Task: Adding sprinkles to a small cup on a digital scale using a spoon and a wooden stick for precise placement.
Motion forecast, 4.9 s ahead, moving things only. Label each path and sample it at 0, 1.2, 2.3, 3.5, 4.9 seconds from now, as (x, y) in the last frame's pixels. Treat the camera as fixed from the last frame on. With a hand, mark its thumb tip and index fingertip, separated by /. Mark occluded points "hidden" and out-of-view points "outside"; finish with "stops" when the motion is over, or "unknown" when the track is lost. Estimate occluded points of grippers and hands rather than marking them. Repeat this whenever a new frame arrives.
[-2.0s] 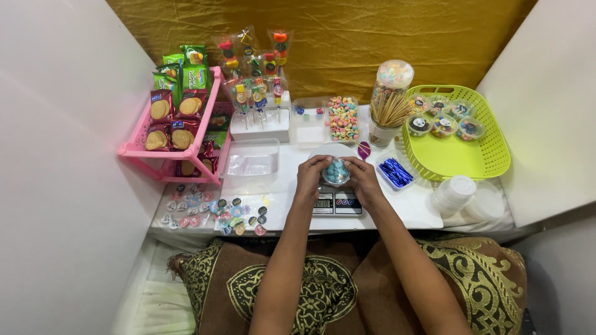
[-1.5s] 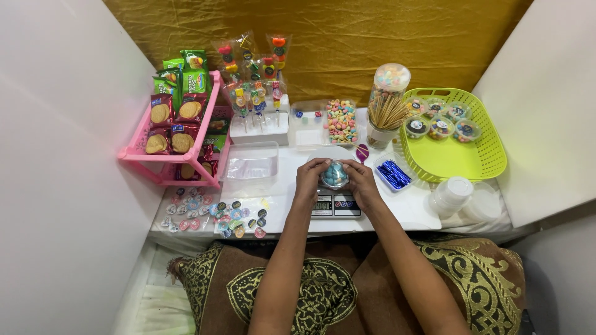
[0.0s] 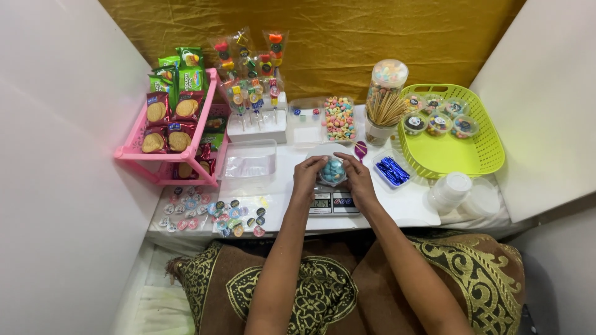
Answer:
left hand: (328, 160)/(327, 158) (330, 180)/(325, 149) stops
right hand: (344, 160)/(335, 152) (332, 179)/(335, 147) (335, 177)/(337, 154) (338, 178)/(340, 162) (338, 175)/(341, 163)

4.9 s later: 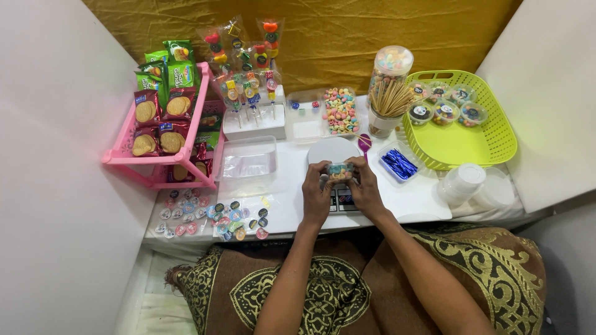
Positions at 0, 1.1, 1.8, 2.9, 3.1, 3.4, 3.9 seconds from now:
left hand: (338, 177)/(331, 162) (343, 180)/(339, 162) (342, 180)/(337, 163) (351, 184)/(327, 165) (345, 181)/(333, 166) (339, 183)/(333, 168) (342, 176)/(329, 155)
right hand: (342, 174)/(345, 162) (338, 178)/(338, 165) (337, 179)/(337, 166) (343, 180)/(348, 165) (341, 179)/(352, 165) (344, 188)/(350, 166) (345, 177)/(353, 156)

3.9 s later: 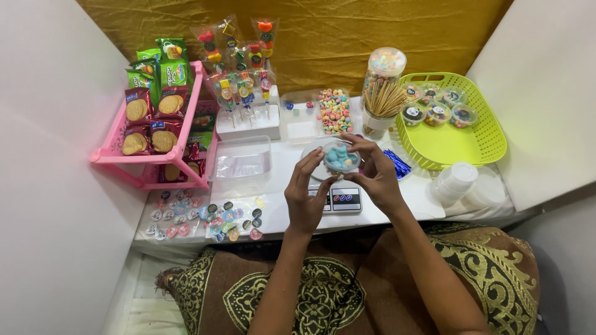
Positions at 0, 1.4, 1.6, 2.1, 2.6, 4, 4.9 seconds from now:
clear lidded cup of blue candies: (341, 159) (324, 146) (329, 153) (330, 152) (330, 152) (322, 171) (316, 171)
left hand: (337, 174)/(325, 153) (311, 174)/(308, 154) (309, 174)/(307, 155) (303, 173)/(303, 159) (302, 173)/(302, 160) (327, 188)/(313, 157) (323, 182)/(310, 162)
right hand: (341, 175)/(348, 153) (330, 166)/(325, 150) (336, 165)/(337, 155) (368, 160)/(357, 153) (365, 158)/(354, 153) (318, 183)/(322, 172) (258, 210)/(249, 208)

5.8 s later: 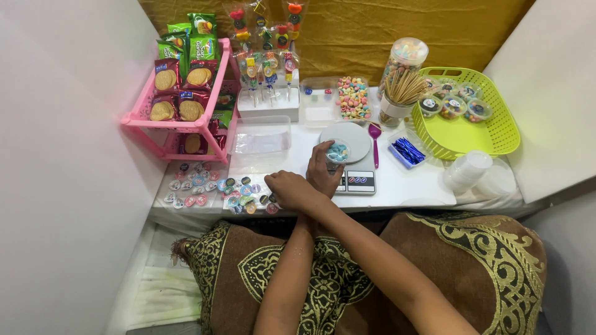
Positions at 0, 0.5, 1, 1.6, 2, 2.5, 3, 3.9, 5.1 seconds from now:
clear lidded cup of blue candies: (337, 154) (339, 155) (340, 154) (346, 159) (347, 164) (349, 167) (349, 168) (349, 167) (348, 163)
left hand: (344, 164)/(334, 143) (349, 168)/(333, 143) (346, 164)/(337, 143) (351, 169)/(346, 146) (352, 174)/(349, 149) (350, 181)/(348, 153) stops
right hand: (279, 191)/(275, 188) (292, 176)/(288, 169) (346, 152)/(346, 148) (350, 154)/(351, 151) (350, 156)/(348, 154) (353, 157)/(346, 158) (350, 159)/(348, 163) (347, 161)/(346, 157) (348, 161)/(351, 149)

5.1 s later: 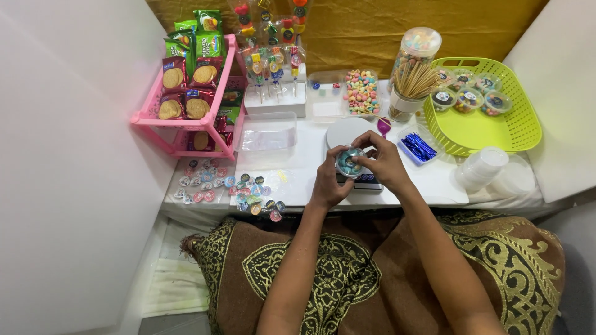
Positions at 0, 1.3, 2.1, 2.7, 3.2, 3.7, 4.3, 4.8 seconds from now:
clear lidded cup of blue candies: (350, 163) (350, 160) (348, 155) (371, 138) (464, 116) (449, 127) (444, 121) (443, 121)
round dark sticker: (351, 161) (350, 158) (348, 153) (370, 136) (464, 113) (448, 126) (443, 120) (442, 119)
left hand: (352, 179)/(348, 150) (355, 177)/(347, 149) (353, 171)/(338, 144) (355, 169)/(340, 137) (349, 165)/(340, 140) stops
right hand: (351, 161)/(354, 148) (353, 161)/(353, 147) (345, 165)/(350, 140) (362, 152)/(375, 128) (454, 131)/(471, 109) (451, 141)/(453, 125) (445, 135)/(452, 113) (464, 146)/(481, 131)

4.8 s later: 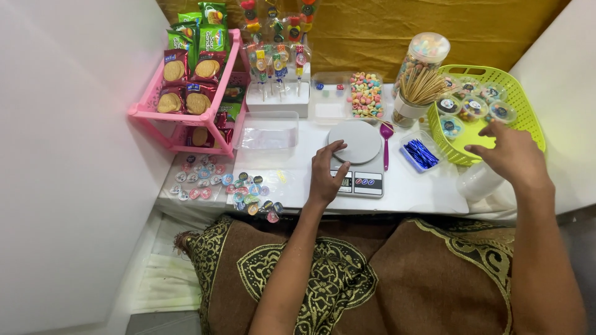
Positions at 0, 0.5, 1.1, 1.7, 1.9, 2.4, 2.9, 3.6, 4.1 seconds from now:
empty clear cup with hinged lid: hidden (489, 165) (521, 129) (396, 146) (366, 152) (354, 150) stops
thin wooden stick: hidden hidden hidden hidden hidden (401, 143) (382, 120) (394, 113) (389, 111)
left hand: (348, 166)/(342, 143) (349, 166)/(343, 142) (347, 164)/(340, 141) (339, 160)/(325, 133) (330, 156)/(313, 131) (333, 152)/(328, 136) (331, 152)/(316, 134) stops
right hand: (468, 152)/(486, 137) (474, 173)/(495, 158) (515, 126)/(530, 111) (392, 159)/(403, 152) (376, 162)/(377, 154) (393, 141)/(401, 127) (379, 122)/(377, 113) (393, 110)/(385, 111) (390, 105)/(381, 110)

